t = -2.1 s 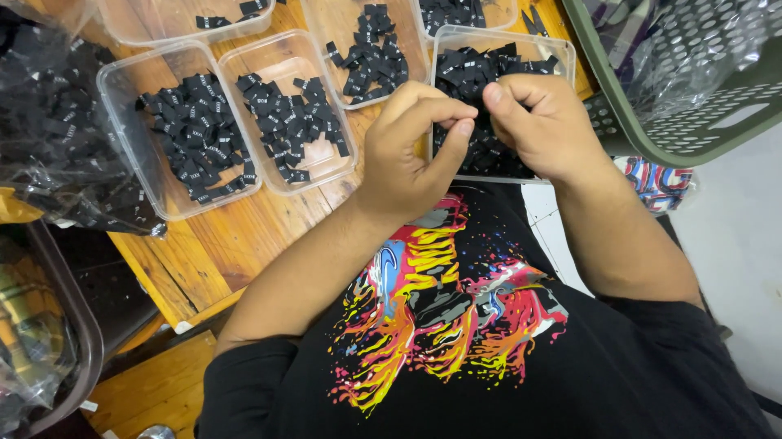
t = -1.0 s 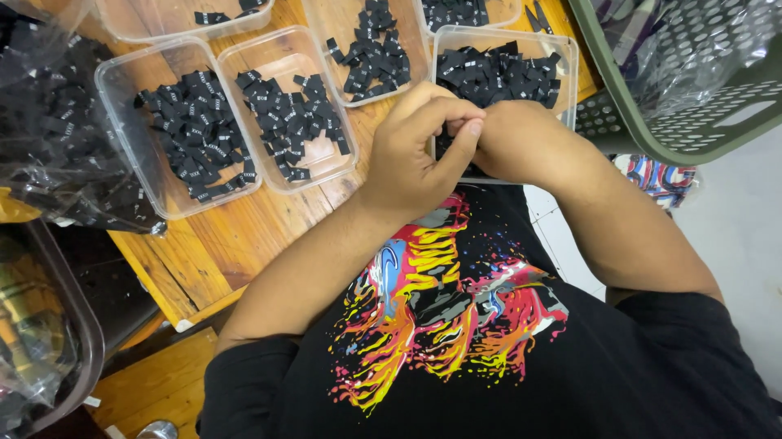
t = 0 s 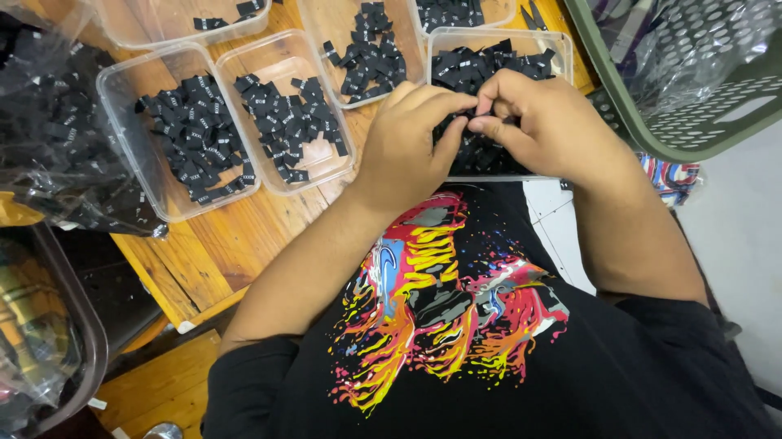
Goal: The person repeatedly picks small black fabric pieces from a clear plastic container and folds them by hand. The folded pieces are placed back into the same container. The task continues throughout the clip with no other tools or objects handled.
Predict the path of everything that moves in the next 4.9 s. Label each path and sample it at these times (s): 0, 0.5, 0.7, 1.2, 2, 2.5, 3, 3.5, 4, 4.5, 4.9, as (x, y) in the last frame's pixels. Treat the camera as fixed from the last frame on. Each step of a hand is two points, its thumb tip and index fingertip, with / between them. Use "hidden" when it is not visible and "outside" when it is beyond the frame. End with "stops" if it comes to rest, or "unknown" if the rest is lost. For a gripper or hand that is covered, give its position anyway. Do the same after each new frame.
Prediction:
bunch of black fabric labels: hidden (527, 109) (533, 105) (536, 101) (535, 103) (534, 104) (563, 106) (561, 107) (560, 108) (558, 109) (548, 113)
left hand: (465, 115)/(475, 106) (463, 112)/(469, 113) (461, 112)/(468, 111) (463, 114)/(473, 111) (466, 114)/(470, 100) (457, 108)/(462, 93) (471, 132)/(482, 117) (475, 121)/(482, 139) (492, 120)/(493, 121) (488, 100)/(494, 96) (489, 115)/(494, 84)
right hand: (476, 122)/(486, 112) (485, 112)/(488, 110) (498, 96)/(495, 107) (532, 47)/(517, 88) (491, 88)/(497, 112) (525, 79)/(549, 100) (549, 57)/(559, 61) (634, 20)/(592, 91) (617, 31)/(583, 91) (516, 99)/(510, 95) (507, 106)/(507, 104)

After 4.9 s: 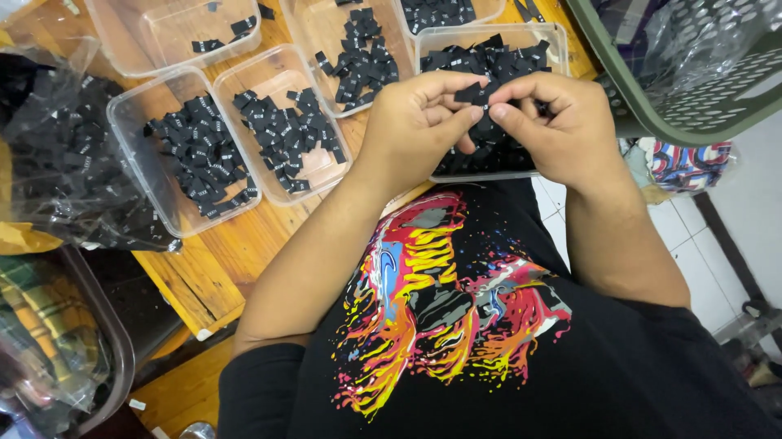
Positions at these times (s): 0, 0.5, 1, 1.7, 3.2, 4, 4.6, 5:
bunch of black fabric labels: (540, 109) (550, 103) (552, 97) hidden hidden hidden hidden hidden
small black fabric label: (474, 94) (484, 91) (489, 95) (487, 106) hidden hidden hidden hidden
left hand: (478, 115)/(481, 83) (470, 99)/(481, 89) (481, 107)/(478, 111) (490, 113)/(488, 110) (525, 196)/(485, 130) (507, 216)/(503, 123) (507, 134)/(515, 145) (521, 131)/(509, 123)
right hand: (497, 104)/(497, 102) (504, 98)/(502, 98) (503, 96)/(509, 82) (493, 106)/(501, 131) (623, 19)/(590, 85) (615, 22)/(586, 88) (612, 20)/(589, 85) (614, 18)/(591, 81)

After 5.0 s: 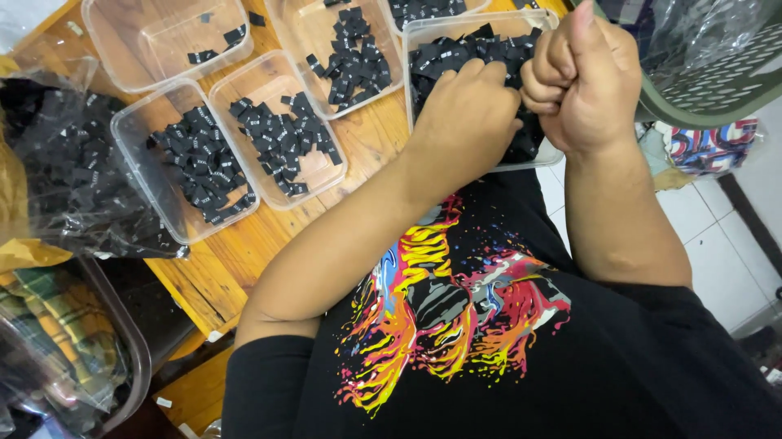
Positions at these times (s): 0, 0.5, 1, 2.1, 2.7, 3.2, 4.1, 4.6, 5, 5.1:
left hand: (514, 125)/(500, 118) (485, 118)/(503, 131) (505, 113)/(509, 118) (489, 105)/(481, 76) (482, 148)/(485, 111) (472, 136)/(457, 127) (440, 126)/(452, 132) (453, 95)/(477, 77) (472, 131)/(495, 68) (485, 154)/(500, 79)
right hand: (591, 7)/(576, 72) (601, 5)/(584, 68) (604, 6)/(588, 69) (492, 84)/(513, 114) (551, 37)/(536, 69) (530, 48)/(513, 43) (574, 23)/(552, 87) (577, 25)/(553, 90) (581, 27)/(561, 92) (580, 27)/(561, 92)

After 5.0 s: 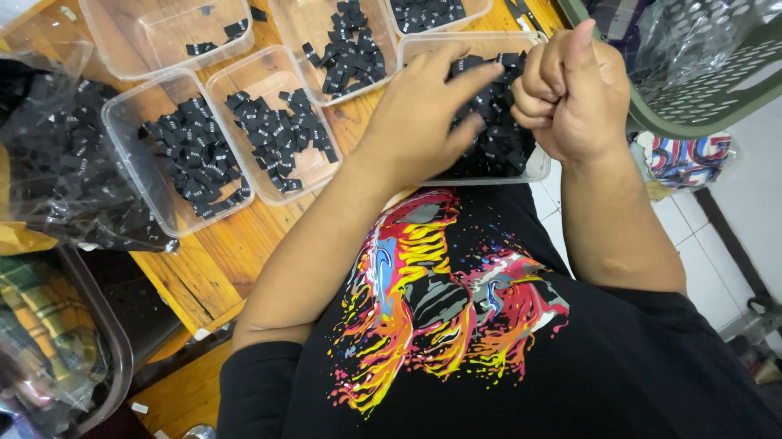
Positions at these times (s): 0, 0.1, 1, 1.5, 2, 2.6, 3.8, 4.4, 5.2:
left hand: (474, 129)/(498, 68) (485, 153)/(502, 79) (454, 119)/(485, 94) (441, 123)/(501, 82) (459, 114)/(497, 95) (454, 138)/(465, 141) (466, 127)/(482, 118) (470, 111)/(491, 62) (509, 164)/(526, 100)
right hand: (588, 26)/(563, 91) (587, 26)/(564, 91) (583, 26)/(561, 90) (626, 10)/(589, 77) (620, 14)/(587, 79) (606, 11)/(578, 75) (624, 7)/(590, 74) (621, 7)/(588, 75) (614, 11)/(580, 74)

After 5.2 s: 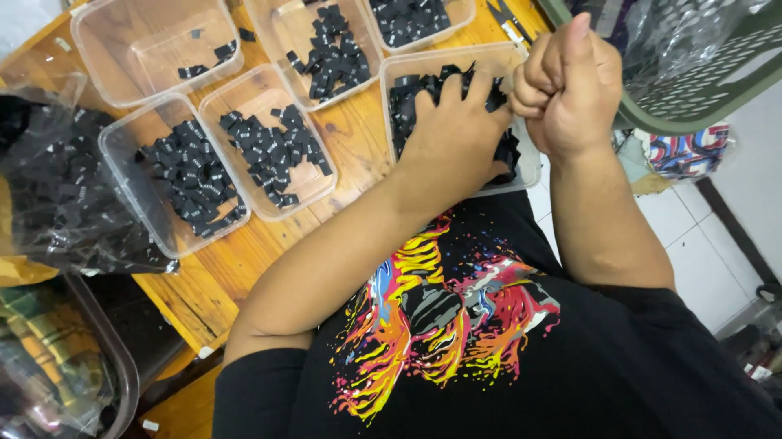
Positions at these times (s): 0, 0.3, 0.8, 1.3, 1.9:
left hand: (500, 171)/(512, 108) (472, 136)/(480, 138) (465, 150)/(506, 123) (460, 123)/(487, 76) (456, 130)/(455, 95)

